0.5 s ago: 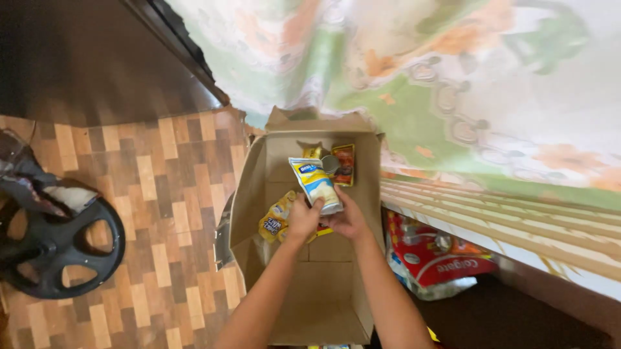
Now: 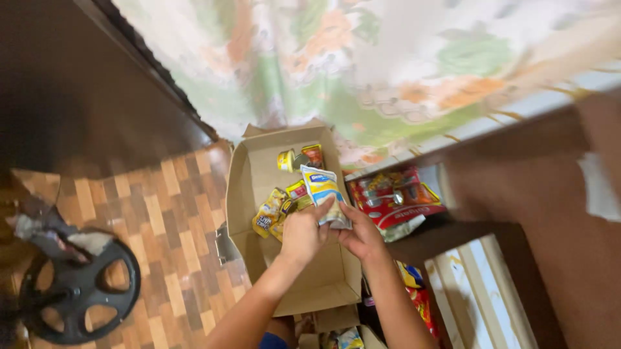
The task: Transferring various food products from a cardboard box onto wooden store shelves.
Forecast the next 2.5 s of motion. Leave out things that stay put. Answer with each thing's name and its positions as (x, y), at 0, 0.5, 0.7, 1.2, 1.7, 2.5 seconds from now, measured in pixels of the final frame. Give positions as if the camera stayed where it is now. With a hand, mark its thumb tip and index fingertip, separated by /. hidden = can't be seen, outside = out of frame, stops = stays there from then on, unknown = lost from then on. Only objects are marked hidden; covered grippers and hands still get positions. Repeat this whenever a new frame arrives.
Best Foods mayonnaise pouch: (325, 197) (368, 234) (383, 248) (362, 257) (366, 275) (374, 301)
left hand: (327, 226)/(332, 196) (354, 285)/(356, 261) (362, 298)/(359, 267) (336, 240)/(332, 238) (358, 337)/(358, 262) (344, 280)/(361, 279)
right hand: (346, 205)/(336, 202) (371, 278)/(379, 231) (379, 289)/(382, 238) (358, 298)/(367, 250) (405, 270)/(392, 265) (417, 278)/(408, 253)

